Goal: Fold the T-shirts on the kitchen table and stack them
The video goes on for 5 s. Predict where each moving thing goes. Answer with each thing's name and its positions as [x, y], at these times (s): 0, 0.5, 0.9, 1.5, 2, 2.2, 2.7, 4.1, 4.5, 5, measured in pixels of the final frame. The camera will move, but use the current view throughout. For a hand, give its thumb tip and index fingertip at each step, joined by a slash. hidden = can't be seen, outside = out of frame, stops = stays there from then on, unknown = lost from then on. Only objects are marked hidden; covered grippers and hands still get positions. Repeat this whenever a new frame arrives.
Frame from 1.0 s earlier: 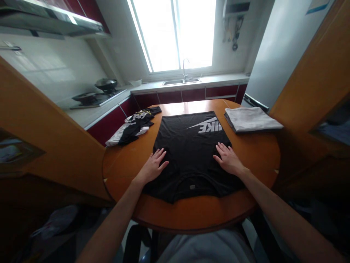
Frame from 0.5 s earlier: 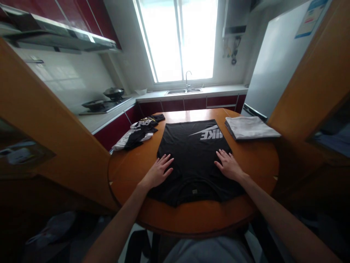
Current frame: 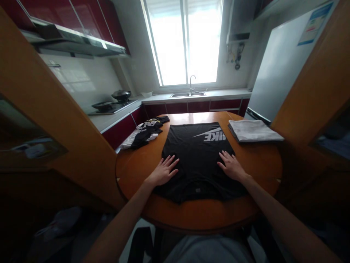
black Nike T-shirt: [197, 159] [197, 159] [197, 159] [197, 159] [198, 158] [197, 158] [198, 158] [196, 143] stops
left hand: [177, 170]/[179, 160] [178, 170]/[179, 160] [166, 183]/[171, 175] [155, 194]/[163, 190] [154, 194]/[166, 191] [149, 192]/[164, 190] [152, 193]/[159, 193] [168, 138]/[167, 138] [168, 139]/[168, 139] [174, 146]/[175, 141]
right hand: [218, 163]/[219, 154] [218, 162]/[219, 153] [228, 167]/[224, 163] [246, 197]/[238, 194] [244, 194]/[238, 196] [247, 192]/[237, 191] [247, 191]/[240, 191] [221, 135]/[220, 135] [220, 135]/[219, 135] [213, 143]/[212, 139]

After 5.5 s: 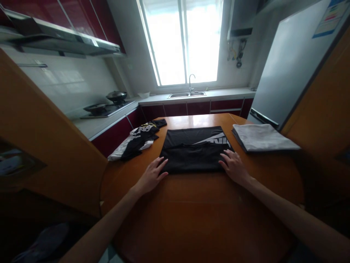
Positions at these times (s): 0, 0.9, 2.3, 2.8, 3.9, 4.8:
black Nike T-shirt: [196, 151] [195, 163] [194, 197] [196, 204] [193, 170] [192, 169]
left hand: [166, 172]/[167, 160] [148, 194]/[155, 193] [120, 262]/[133, 250] outside [154, 158]/[154, 157] [177, 154]/[177, 147]
right hand: [221, 161]/[221, 155] [248, 186]/[243, 189] [272, 241]/[261, 239] [284, 239]/[278, 236] [223, 148]/[222, 147] [206, 147]/[205, 142]

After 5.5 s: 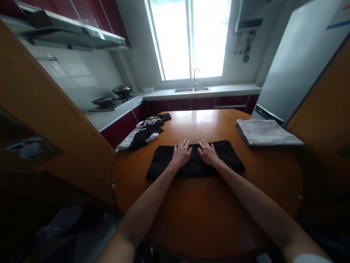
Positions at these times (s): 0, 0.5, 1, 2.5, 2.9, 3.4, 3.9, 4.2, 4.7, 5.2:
left hand: [190, 148]/[188, 142] [163, 146]/[162, 147] unknown
right hand: [199, 149]/[199, 142] [224, 140]/[224, 140] [223, 141]/[223, 141] [202, 151]/[205, 144] unknown

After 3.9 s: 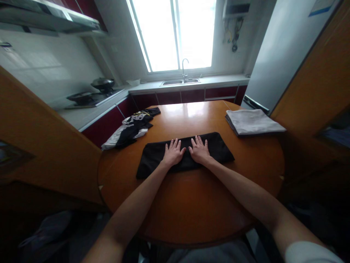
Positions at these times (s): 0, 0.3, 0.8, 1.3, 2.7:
black Nike T-shirt: [186, 156] [186, 156] [186, 156] [187, 154] [172, 157]
right hand: [189, 146]/[191, 138] [189, 147]/[192, 140] [199, 135]/[203, 128] [216, 141]/[220, 141] [192, 142]/[191, 136]

